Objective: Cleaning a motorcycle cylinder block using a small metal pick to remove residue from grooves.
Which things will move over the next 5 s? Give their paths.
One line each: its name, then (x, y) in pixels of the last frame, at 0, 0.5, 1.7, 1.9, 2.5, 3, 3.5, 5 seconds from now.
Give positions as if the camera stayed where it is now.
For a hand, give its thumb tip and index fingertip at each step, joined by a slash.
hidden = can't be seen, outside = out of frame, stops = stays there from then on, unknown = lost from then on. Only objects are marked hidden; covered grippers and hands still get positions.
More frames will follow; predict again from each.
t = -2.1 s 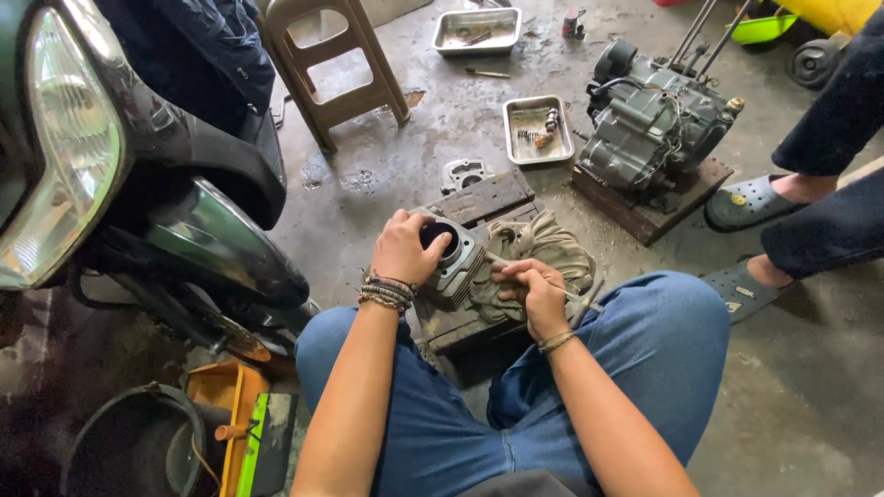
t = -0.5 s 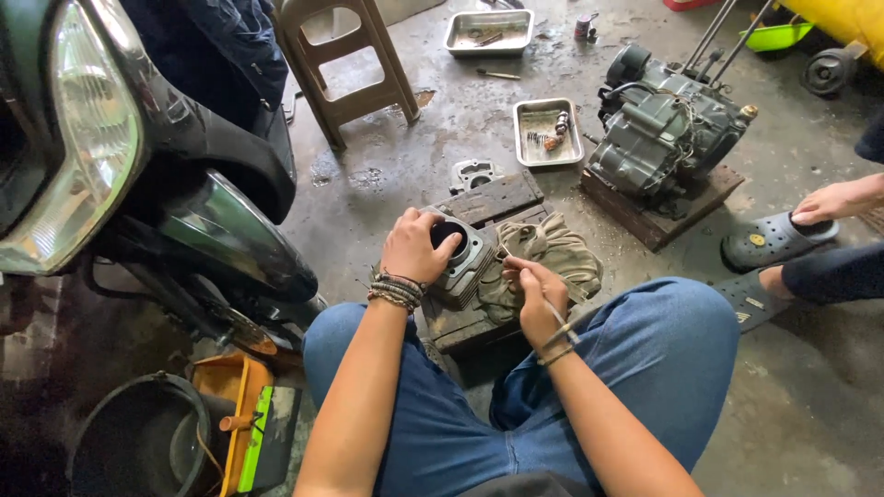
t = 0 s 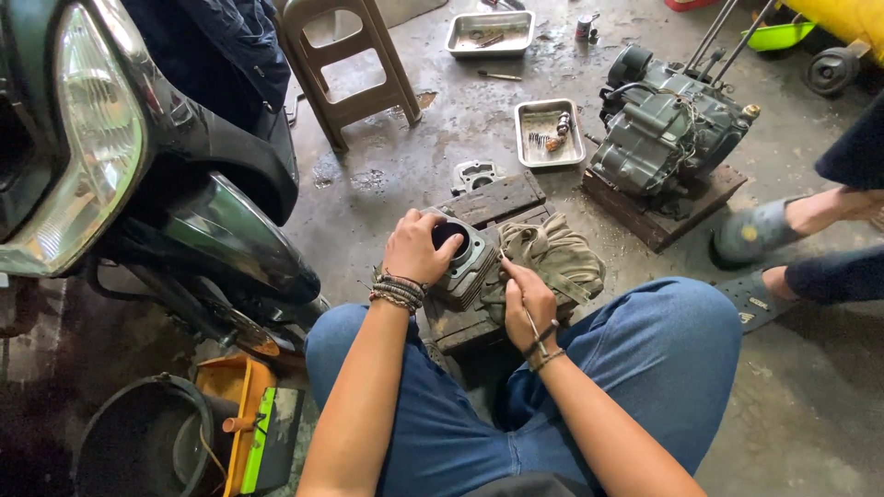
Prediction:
T-handle metal pick: (524, 305) (519, 308) (529, 299) (523, 307) (522, 307) (519, 307) (511, 302) (505, 311)
left hand: (459, 239)/(443, 223) (460, 240)/(444, 225) (462, 242)/(446, 226) (463, 243)/(446, 226) (463, 243)/(444, 225) (464, 244)/(446, 227) (471, 263)/(445, 222) (469, 260)/(445, 219)
right hand: (514, 281)/(501, 257) (510, 282)/(492, 264) (520, 280)/(502, 271) (514, 285)/(495, 274) (513, 282)/(501, 259) (508, 284)/(492, 269) (503, 282)/(489, 268) (496, 284)/(482, 273)

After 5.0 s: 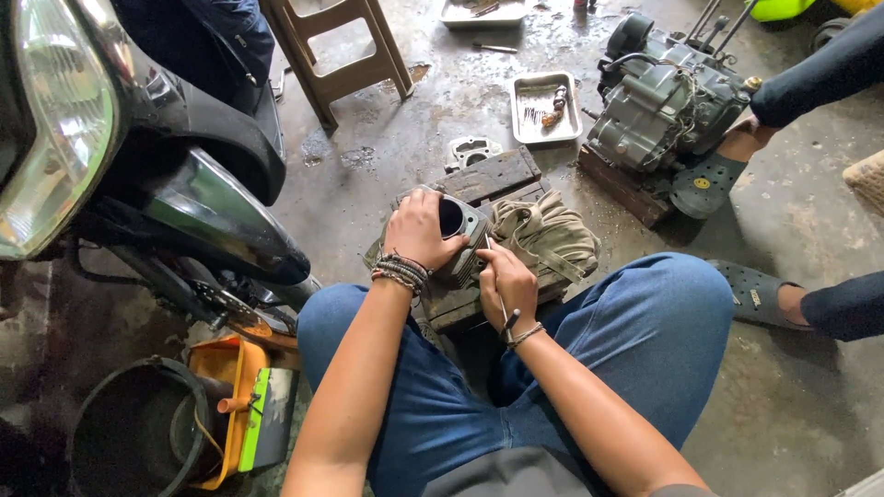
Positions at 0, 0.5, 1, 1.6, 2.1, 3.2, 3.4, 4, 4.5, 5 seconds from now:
T-handle metal pick: (500, 291) (500, 285) (507, 290) (521, 282) (528, 283) (535, 261) (535, 263) (539, 262) (543, 251) (544, 253)
left hand: (463, 240)/(438, 198) (460, 240)/(436, 198) (461, 239)/(435, 198) (462, 228)/(435, 189) (453, 217)/(429, 194) (453, 218)/(430, 199) (450, 218)/(430, 200) stops
right hand: (491, 264)/(476, 253) (492, 261)/(478, 250) (495, 267)/(477, 257) (506, 263)/(485, 261) (507, 266)/(489, 268) (516, 246)/(499, 240) (517, 248)/(499, 243) (514, 245)/(501, 241) (517, 241)/(508, 234) (516, 243)/(507, 237)

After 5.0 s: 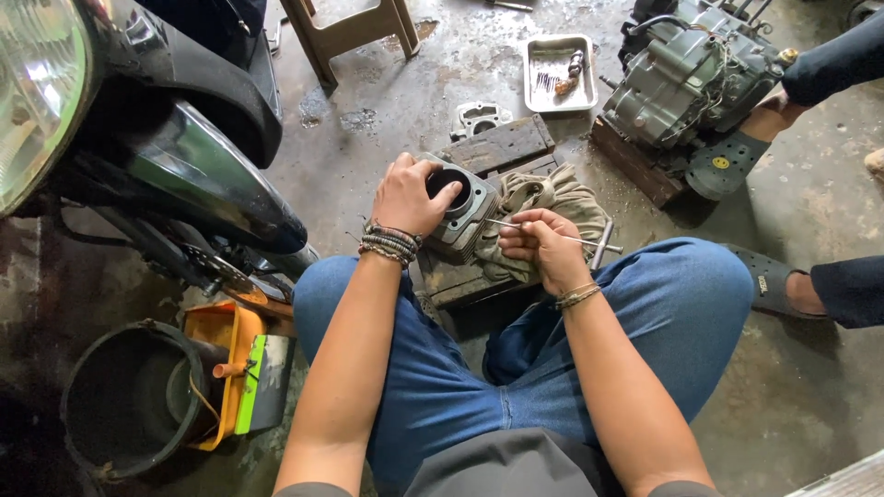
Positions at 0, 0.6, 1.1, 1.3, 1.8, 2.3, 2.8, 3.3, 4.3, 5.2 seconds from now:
T-handle metal pick: (555, 235) (574, 211) (539, 203) (539, 210) (547, 224) (547, 230) (544, 244) (544, 246) (550, 236) (548, 234)
left hand: (455, 189)/(439, 171) (489, 210)/(491, 193) (478, 197)/(472, 206) (477, 197)/(469, 208) (464, 194)/(451, 158) (467, 213)/(454, 171) stops
right hand: (527, 223)/(518, 217) (533, 206)/(523, 201) (525, 214)/(511, 250) (523, 231)/(523, 202) (545, 226)/(547, 225) (537, 227)/(535, 225) (528, 245)/(527, 243) (530, 246)/(527, 243) (542, 235)/(537, 232) (547, 235)/(520, 219)

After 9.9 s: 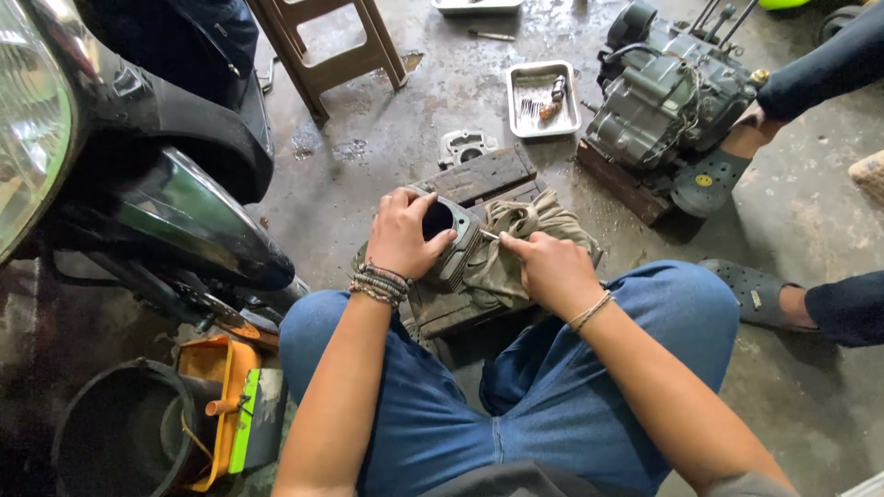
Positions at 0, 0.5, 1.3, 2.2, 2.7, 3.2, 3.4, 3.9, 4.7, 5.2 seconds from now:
right hand: (532, 260)/(506, 241) (533, 260)/(504, 242) (522, 267)/(494, 257) (521, 257)/(491, 243) (522, 259)/(494, 240) (519, 258)/(494, 240) (524, 261)/(493, 245) (523, 260)/(497, 248) (530, 256)/(505, 239) (527, 259)/(499, 244)

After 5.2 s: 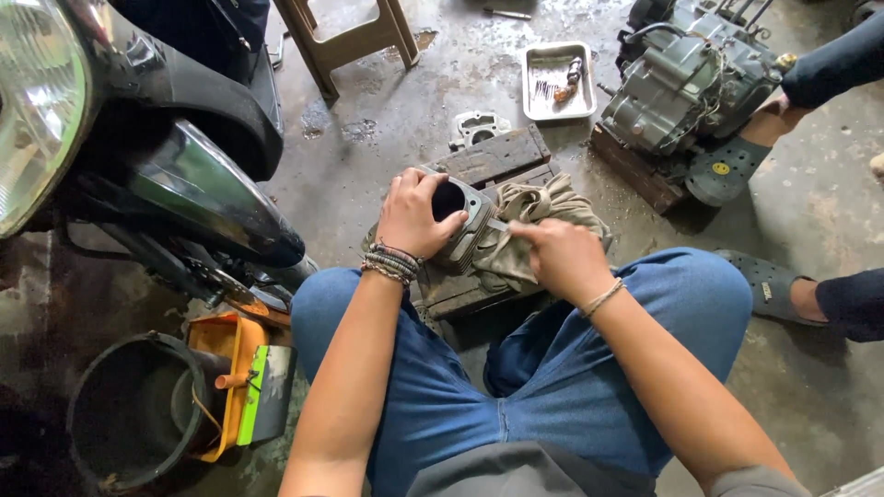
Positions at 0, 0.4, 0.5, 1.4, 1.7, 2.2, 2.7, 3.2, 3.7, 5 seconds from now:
T-handle metal pick: (546, 240) (562, 227) (562, 228) (554, 194) (565, 186) (574, 210) (566, 217) (556, 219) stops
right hand: (539, 245)/(511, 230) (552, 232)/(528, 215) (555, 232)/(526, 218) (531, 207)/(526, 206) (548, 198)/(540, 196) (563, 216)/(547, 204) (550, 219)/(531, 211) (539, 216)/(522, 211) (541, 226)/(523, 221) (538, 225)/(523, 221)

